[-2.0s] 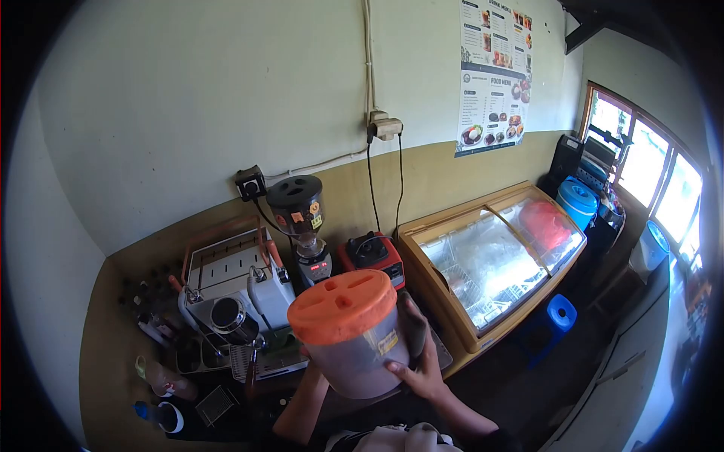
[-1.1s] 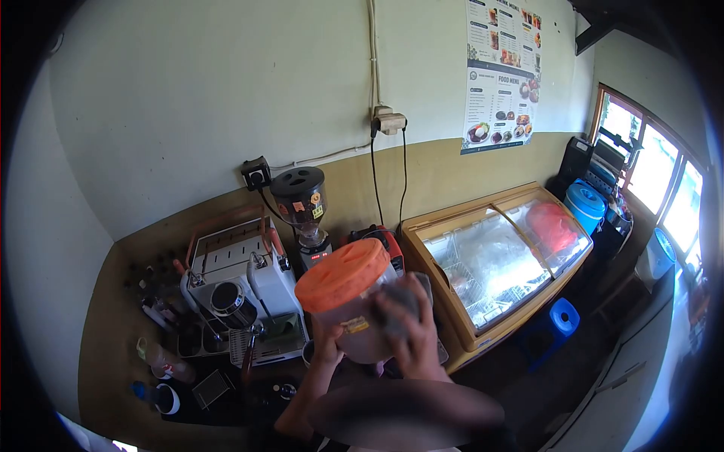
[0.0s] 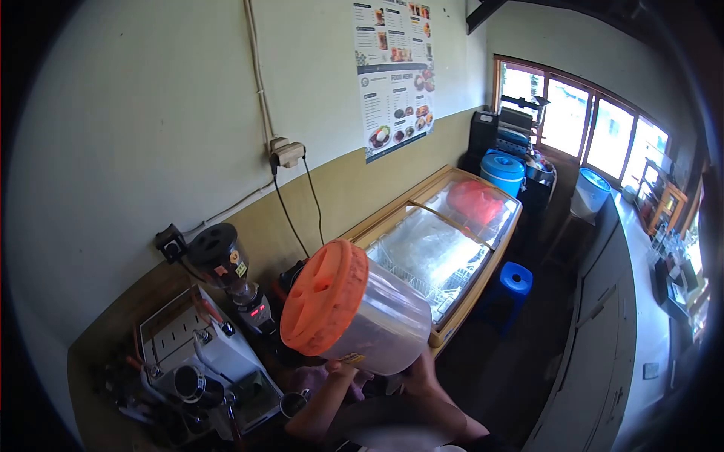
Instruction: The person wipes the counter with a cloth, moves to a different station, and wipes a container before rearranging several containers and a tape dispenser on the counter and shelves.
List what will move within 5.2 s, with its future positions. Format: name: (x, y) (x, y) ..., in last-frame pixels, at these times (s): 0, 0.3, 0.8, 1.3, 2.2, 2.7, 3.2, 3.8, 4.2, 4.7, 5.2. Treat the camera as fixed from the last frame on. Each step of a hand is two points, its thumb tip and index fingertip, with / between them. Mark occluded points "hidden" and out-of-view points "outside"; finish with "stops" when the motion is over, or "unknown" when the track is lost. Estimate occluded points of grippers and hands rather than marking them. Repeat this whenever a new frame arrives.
clear jar with orange lid: (355, 308) (377, 326) (467, 300) (580, 271) (604, 235) (628, 227) (625, 210) (611, 192) (616, 180) (628, 180) (637, 187)
dark grey cloth: (403, 373) (422, 298) (459, 307) (567, 290) (606, 225) (636, 242) (628, 230) (624, 201) (619, 214) (626, 214) (635, 234)
left hand: (330, 354)/(341, 313) (348, 367)/(349, 313) (454, 345)/(437, 282) (568, 300)/(570, 257) (601, 247)/(604, 218) (623, 240)/(624, 213) (627, 218)/(619, 211) (607, 194)/(604, 191) (618, 191)/(612, 181) (631, 189)/(623, 176) (637, 193)/(634, 181)
right hand: (407, 341)/(410, 326) (431, 318)/(428, 285) (460, 346)/(452, 317) (580, 312)/(579, 292) (615, 224)/(613, 214) (645, 231)/(640, 229) (637, 227)/(636, 222) (628, 196)/(625, 197) (628, 200)/(624, 199) (635, 201)/(631, 203) (640, 197)/(646, 200)

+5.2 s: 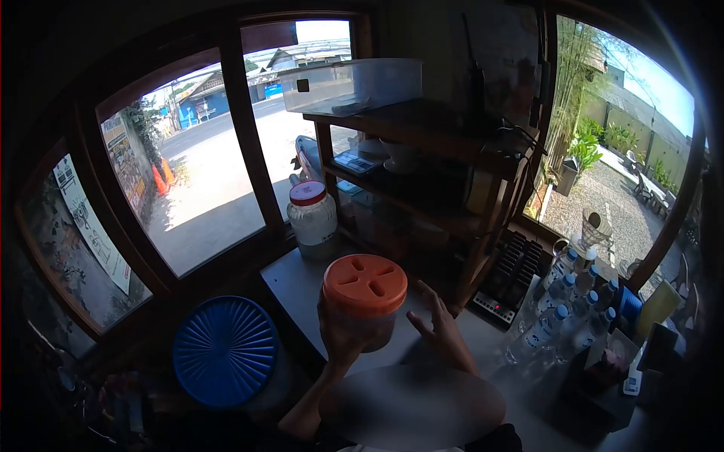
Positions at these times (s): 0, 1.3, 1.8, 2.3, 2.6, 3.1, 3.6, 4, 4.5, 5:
clear jar with orange lid: (364, 299) (431, 255) (423, 253) (428, 252) (431, 253) (433, 269) (434, 261) (428, 246) (430, 247) (420, 256)
left hand: (387, 328)/(331, 285) (418, 283)/(405, 247) (402, 275)/(394, 248) (416, 273)/(404, 243) (410, 268)/(404, 244) (414, 262)/(421, 258) (410, 252)/(417, 245) (403, 267)/(401, 256) (401, 272)/(395, 254) (392, 236)/(372, 218)
right hand: (403, 321)/(423, 288) (423, 267)/(459, 244) (415, 268)/(450, 240) (421, 268)/(452, 237) (421, 262)/(455, 239) (416, 274)/(451, 244) (418, 267)/(456, 241) (417, 256)/(451, 235) (417, 256)/(449, 236) (411, 274)/(443, 243)

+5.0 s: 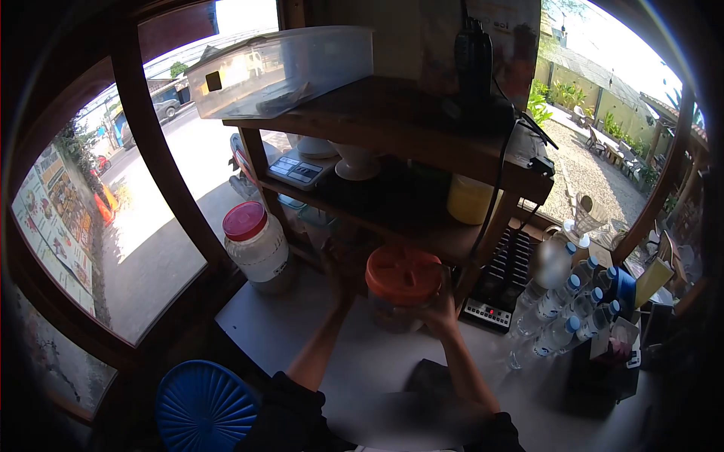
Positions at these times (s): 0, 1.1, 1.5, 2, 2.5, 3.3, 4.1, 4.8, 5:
clear jar with orange lid: (403, 286) (352, 308) (350, 307) (324, 307) (304, 306) (398, 285) (435, 271) stops
black tape dispenser: hidden (439, 269) (435, 276) (409, 306) (368, 357) stops
left hand: (358, 256)/(330, 238) (352, 333)/(325, 281) (352, 333)/(322, 280) (330, 325)/(295, 284) (312, 320)/(270, 284) (395, 302)/(368, 243) (406, 268)/(404, 240) (402, 238)/(408, 226) (401, 230)/(406, 222)
right hand: (395, 311)/(428, 264) (430, 271)/(460, 267) (424, 279)/(450, 272) (412, 331)/(434, 306) (394, 378)/(392, 348) (393, 319)/(439, 271) (399, 302)/(426, 272) (423, 283)/(424, 258) (422, 290)/(421, 268)

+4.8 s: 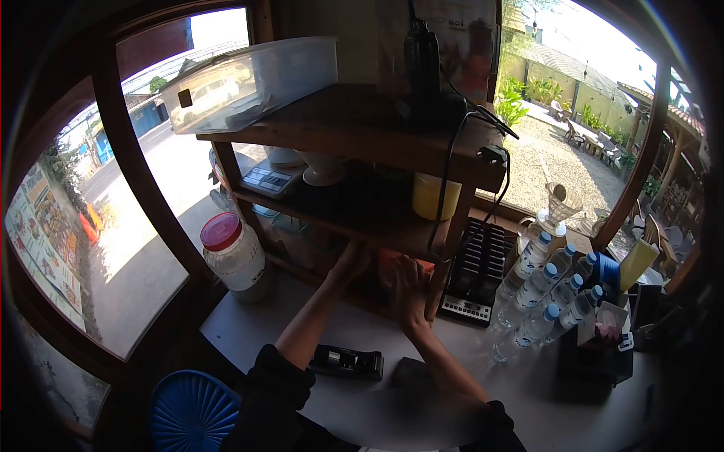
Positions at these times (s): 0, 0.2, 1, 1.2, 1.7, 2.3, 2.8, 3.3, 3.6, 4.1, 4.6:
clear jar with orange lid: (405, 271) (404, 272) (400, 273) (395, 271) (388, 272) (405, 273) stops
black tape dispenser: (347, 363) (347, 363) (347, 363) (347, 363) (347, 363) (347, 363) (347, 363) (346, 363) (348, 351) (362, 307) (337, 332)
left hand: (373, 239)/(378, 227) (371, 231)/(376, 223) (383, 217)/(386, 202) (379, 218)/(382, 204) (378, 241)/(384, 225) (383, 230)/(383, 216) (371, 242)/(376, 228) (304, 302)/(305, 291) (321, 371)/(318, 335) (342, 316)/(328, 290) (314, 338)/(303, 321)
right hand: (396, 282)/(394, 257) (395, 289)/(391, 267) (397, 294)/(389, 275) (393, 292)/(385, 276) (386, 292)/(378, 273) (391, 282)/(388, 263) (374, 302)/(375, 281) (374, 382)/(366, 351) (373, 368)/(373, 342) (379, 334)/(388, 302) (356, 351)/(359, 324)

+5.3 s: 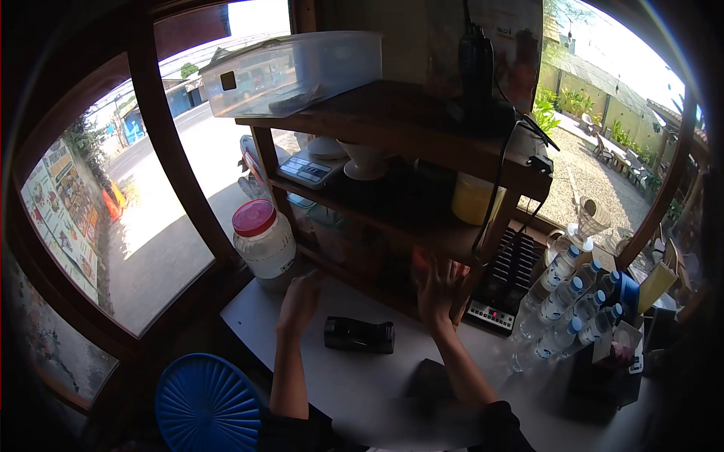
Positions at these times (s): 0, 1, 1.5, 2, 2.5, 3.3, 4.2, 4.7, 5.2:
square container with green-rimmed lid: (360, 251) (308, 260) (274, 295) stops
round container with white lid: hidden hidden hidden (396, 245) (375, 247) (383, 249) (383, 259) (345, 281) (334, 292)
left hand: (321, 295)/(327, 277) (321, 277)/(294, 253) (289, 309)/(262, 289) (288, 301)/(261, 284) (363, 264)/(361, 236) (383, 258)/(365, 222) (373, 285)/(361, 242) (344, 315)/(324, 270) (337, 324)/(317, 280)
right hand: (419, 274)/(433, 252) (389, 256)/(395, 231) (385, 231)/(392, 219) (385, 228)/(390, 225) (380, 246)/(381, 235) (412, 271)/(415, 246) (420, 253)/(422, 244) (362, 281)/(372, 254) (363, 260)/(367, 250)

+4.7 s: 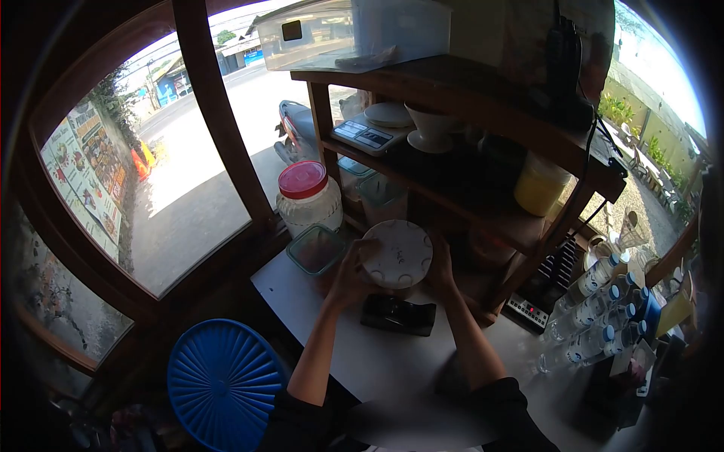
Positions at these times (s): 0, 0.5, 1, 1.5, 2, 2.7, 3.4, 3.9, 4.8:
clear jar with orange lid: (492, 247) (492, 247) (492, 247) (492, 247) (492, 247) (492, 247) (492, 247) (483, 246) (455, 234)
round container with white lid: (396, 257) (385, 267) stops
square container with red lid: hidden hidden hidden (443, 219) (454, 249) (469, 310) (426, 342) stops
left hand: (392, 293)/(378, 242) (383, 302)/(369, 252) (386, 303)/(371, 252) (391, 299)/(371, 248) (379, 280)/(364, 248) (438, 353)/(430, 275) (416, 379)/(413, 332) stops
right hand: (410, 258)/(424, 231) (415, 236)/(419, 226) (407, 207)/(418, 187) (426, 227)/(448, 202) (441, 285)/(469, 249) (483, 360)/(495, 310) (464, 260)/(495, 238) (474, 237)/(490, 229) (459, 251)/(474, 226)

